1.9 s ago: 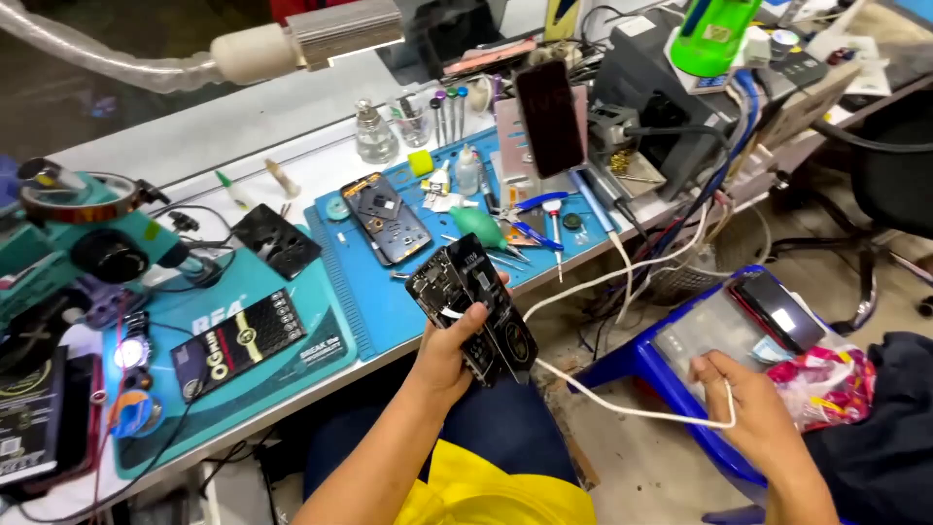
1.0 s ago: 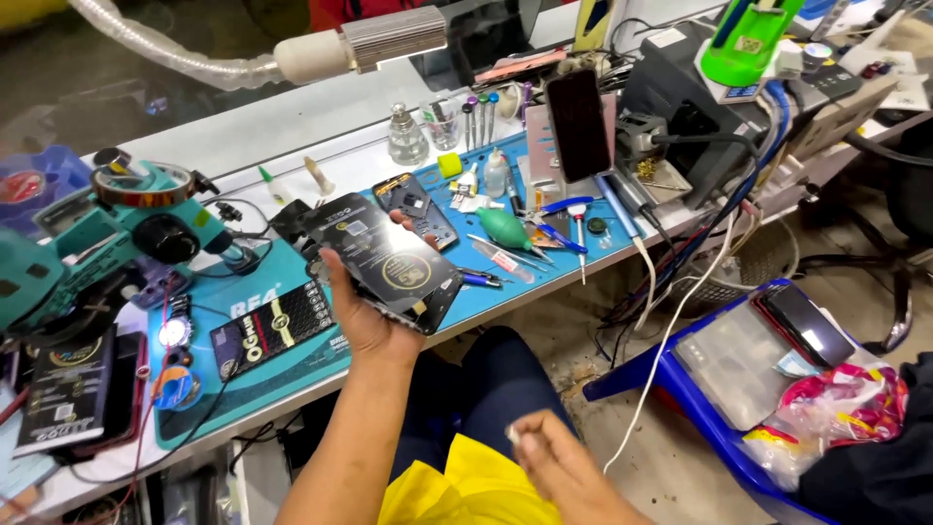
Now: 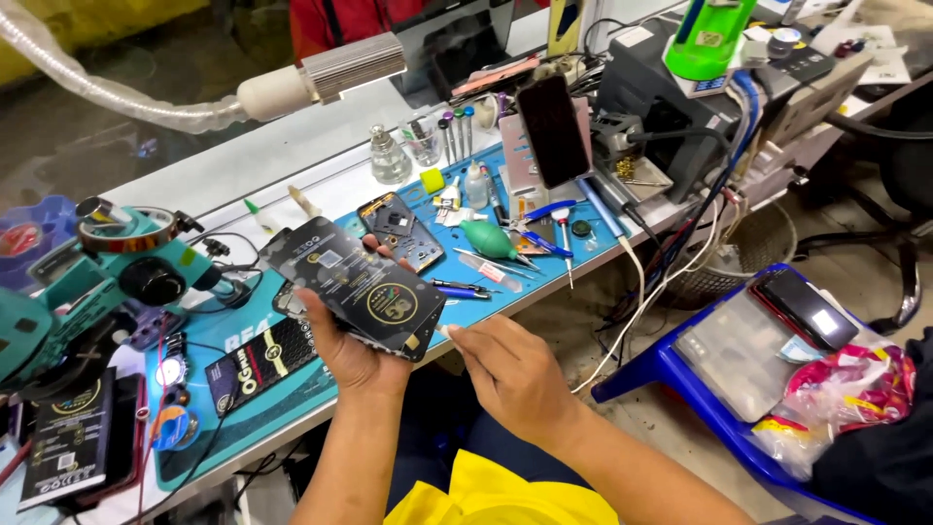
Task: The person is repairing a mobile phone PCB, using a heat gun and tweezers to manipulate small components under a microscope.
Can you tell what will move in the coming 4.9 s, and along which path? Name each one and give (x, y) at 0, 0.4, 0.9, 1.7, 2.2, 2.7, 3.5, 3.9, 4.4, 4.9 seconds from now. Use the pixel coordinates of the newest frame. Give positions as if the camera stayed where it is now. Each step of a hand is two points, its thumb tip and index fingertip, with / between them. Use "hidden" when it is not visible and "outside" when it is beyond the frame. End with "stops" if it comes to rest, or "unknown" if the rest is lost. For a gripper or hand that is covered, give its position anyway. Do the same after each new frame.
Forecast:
opened phone body with exposed circuit board: (328, 303) (338, 307) (356, 317) (350, 314) (358, 322) (383, 324) (392, 319) (394, 316) (389, 312) (394, 309)
replacement phone screen with printed black film: (357, 287) (369, 292) (394, 292) (402, 298) (393, 299) (430, 321) (395, 312) (398, 309) (396, 303) (401, 300)
white charging cable: (612, 353) (620, 347) (607, 347) (605, 335) (606, 344) (606, 344) (606, 344) (600, 355) (612, 360) (615, 363)
left hand: (302, 296)/(358, 242) (323, 298)/(368, 247) (354, 297)/(394, 254) (370, 311)/(393, 255) (371, 323)/(390, 261) (427, 354)/(438, 281) (353, 343)/(410, 269) (355, 340)/(427, 275) (358, 328)/(411, 266) (363, 323)/(411, 265)
right hand: (458, 347)/(450, 329) (466, 354)/(452, 338) (478, 350)/(460, 344) (477, 350)/(473, 346) (500, 352)/(492, 317) (454, 394)/(485, 281) (483, 381)/(507, 286) (469, 373)/(463, 360) (468, 365)/(468, 350) (473, 362)/(473, 350)

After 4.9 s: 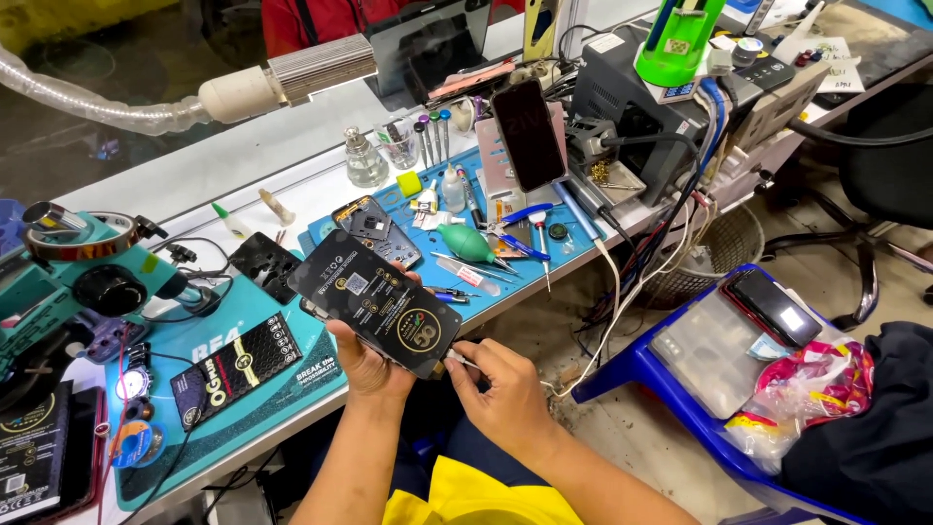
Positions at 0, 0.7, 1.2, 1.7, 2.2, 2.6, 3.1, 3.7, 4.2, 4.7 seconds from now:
opened phone body with exposed circuit board: (367, 311) (368, 314) (369, 314) (382, 308) (385, 306) (403, 299) (394, 318) (394, 298) (393, 295) (402, 307)
replacement phone screen with printed black film: (375, 302) (376, 302) (375, 304) (389, 299) (389, 295) (411, 288) (397, 311) (398, 290) (399, 285) (413, 298)
white charging cable: (590, 362) (589, 361) (588, 363) (604, 369) (604, 369) (604, 369) (586, 361) (582, 344) (586, 348) (599, 355)
left hand: (335, 326)/(386, 266) (337, 326)/(387, 266) (335, 325)/(385, 266) (342, 316)/(390, 266) (347, 311)/(390, 266) (367, 304)/(412, 260) (353, 354)/(408, 264) (357, 313)/(410, 260) (349, 301)/(406, 253) (380, 317)/(431, 268)
right hand: (449, 363)/(450, 351) (450, 361)/(450, 346) (451, 363)/(451, 348) (692, 184)/(743, 160) (723, 155)/(736, 150) (638, 265)/(640, 261) (457, 366)/(460, 371) (471, 348)/(469, 350) (477, 333)/(464, 371) (468, 348)/(464, 385)

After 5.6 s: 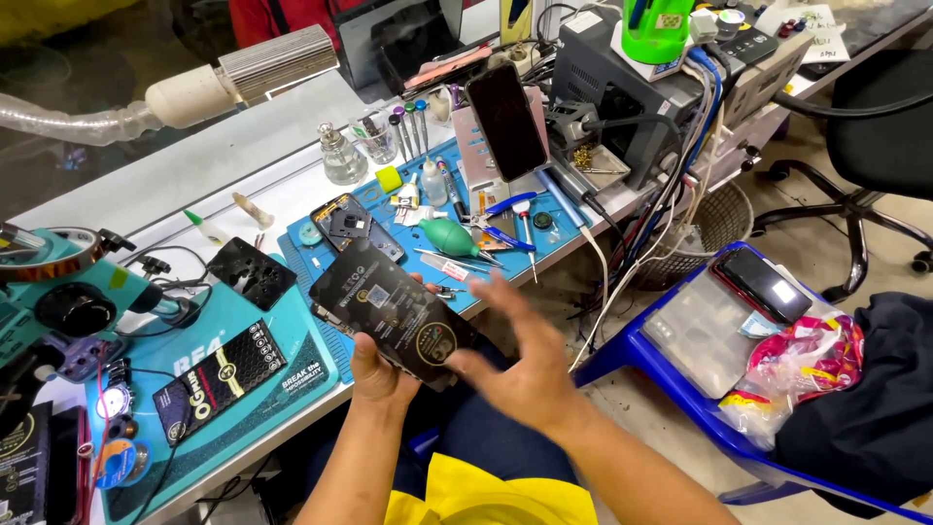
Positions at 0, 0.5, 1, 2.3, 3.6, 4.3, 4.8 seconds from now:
opened phone body with exposed circuit board: (382, 324) (386, 318) (378, 315) (393, 314) (366, 312) stops
replacement phone screen with printed black film: (394, 312) (394, 310) (382, 307) (432, 290) (371, 303) (372, 303) (364, 303)
white charging cable: (588, 340) (588, 340) (588, 340) (588, 340) (588, 340) (585, 351) (615, 369)
left hand: (362, 341)/(403, 277) (354, 333)/(397, 278) (337, 334)/(391, 277) (400, 312)/(442, 257) (339, 340)/(374, 259) (341, 341)/(377, 263) (329, 338)/(369, 259)
right hand: (467, 349)/(501, 270) (659, 152)/(692, 135) (696, 170)/(703, 135) (451, 361)/(519, 275) (438, 384)/(470, 305) (448, 362)/(450, 348) (451, 359)/(452, 344)

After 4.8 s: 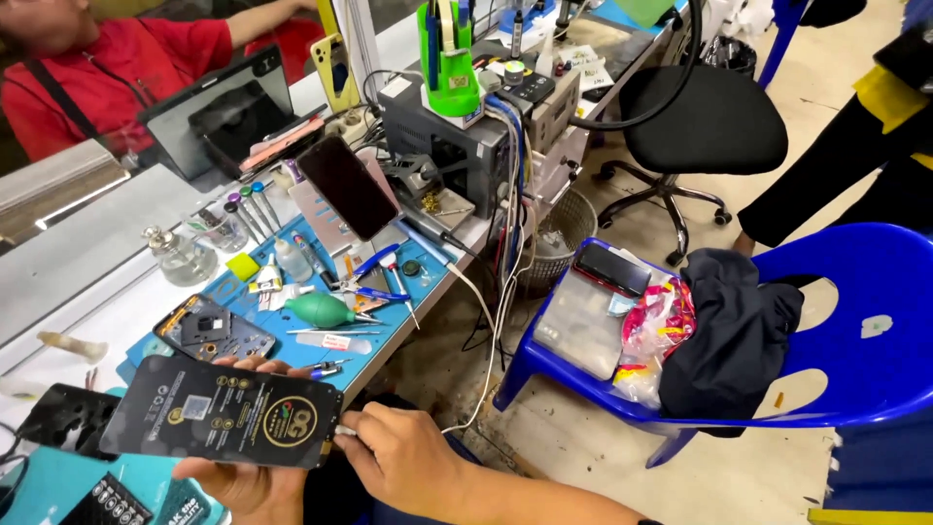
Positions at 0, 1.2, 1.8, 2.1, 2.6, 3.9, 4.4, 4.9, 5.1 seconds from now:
opened phone body with exposed circuit board: (222, 423) (223, 435) (222, 430) (220, 436) (231, 428) (300, 398) (308, 403) (279, 412) (272, 410)
replacement phone screen with printed black film: (222, 413) (223, 422) (221, 418) (223, 424) (232, 418) (361, 354) (354, 390) (358, 403) (353, 403)
white charging cable: (483, 394) (436, 384) (446, 388) (442, 383) (441, 378) (463, 317) (463, 317) hidden hidden
left hand: (180, 467)/(221, 362) (179, 482)/(225, 364) (176, 478)/(221, 365) (184, 483)/(223, 364) (190, 473)/(233, 359) (247, 408)/(300, 333) (366, 405)/(334, 347) (319, 419)/(295, 342) (327, 416)/(300, 353)
right hand: (342, 436)/(340, 419) (339, 442)/(337, 432) (334, 444)/(330, 427) (337, 444)/(336, 427) (346, 441)/(341, 429) (357, 431)/(384, 318) (363, 468)/(375, 329) (352, 474)/(384, 335) (355, 479)/(381, 338)

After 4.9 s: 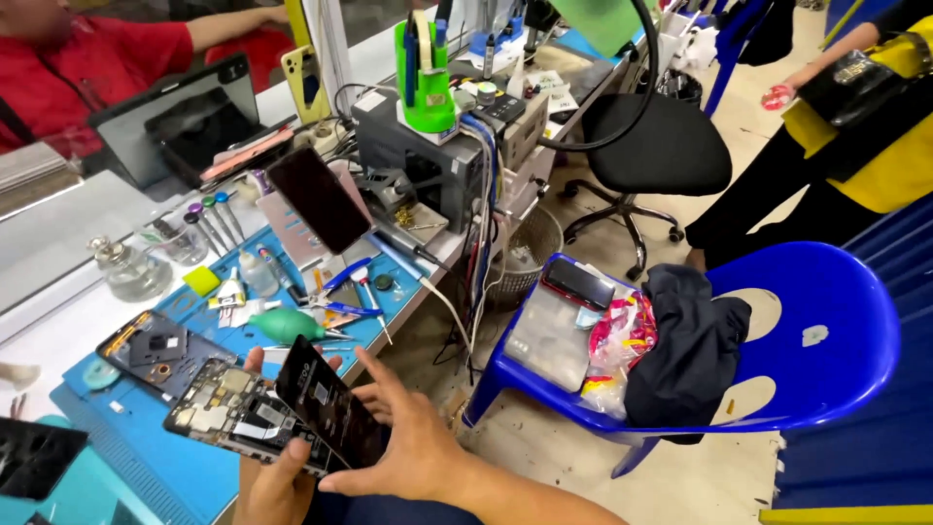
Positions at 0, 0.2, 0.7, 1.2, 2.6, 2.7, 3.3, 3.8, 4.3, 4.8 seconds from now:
opened phone body with exposed circuit board: (248, 420) (241, 418) (230, 425) (279, 411) (250, 437) (248, 437) (293, 425) (300, 433) (298, 423) (296, 418)
replacement phone screen with printed black film: (332, 408) (328, 409) (323, 435) (348, 442) (302, 501) (300, 500) (340, 485) (348, 489) (341, 480) (338, 481)
left hand: (293, 425)/(264, 349) (301, 422)/(270, 359) (305, 421)/(250, 354) (320, 437)/(301, 345) outside/(330, 431) outside/(331, 437) (337, 502)/(349, 423) (345, 502)/(359, 428) (339, 486)/(351, 415) (341, 469)/(347, 392)
right hand: (328, 480)/(359, 340) (331, 485)/(357, 343) (350, 505)/(355, 356) (390, 437)/(402, 311) (416, 276)/(361, 350) (416, 274)/(361, 347) (409, 278)/(341, 362) (408, 272)/(346, 351) (388, 277)/(347, 350) (387, 280)/(340, 355)

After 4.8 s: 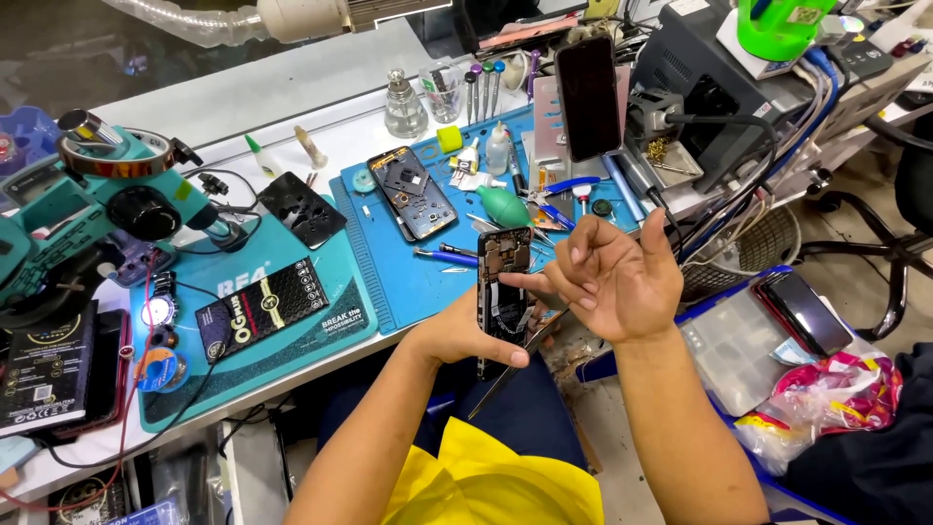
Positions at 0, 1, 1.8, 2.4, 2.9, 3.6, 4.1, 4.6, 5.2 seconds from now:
opened phone body with exposed circuit board: (504, 295) (501, 293) (509, 297) (469, 279) (365, 291) (264, 316) (253, 283) (246, 303) (244, 306)
replacement phone screen with printed black film: (518, 365) (518, 361) (525, 367) (502, 340) (486, 342) (391, 167) (392, 180) (396, 197) (442, 211)
left hand: (528, 357)/(551, 296) (536, 361)/(552, 307) (537, 369)/(557, 323) (508, 321)/(512, 287) (352, 284)/(401, 265) (226, 286)/(285, 285) (285, 316)/(240, 256) (245, 316)/(219, 284) (31, 375)/outside
right hand: (669, 208)/(582, 259) (657, 204)/(575, 251) (635, 203)/(567, 253) (538, 291)/(529, 253) (510, 287)/(512, 280) (420, 192)/(412, 188) (431, 213)/(433, 211) (449, 219)/(448, 220) (466, 235)/(484, 211)

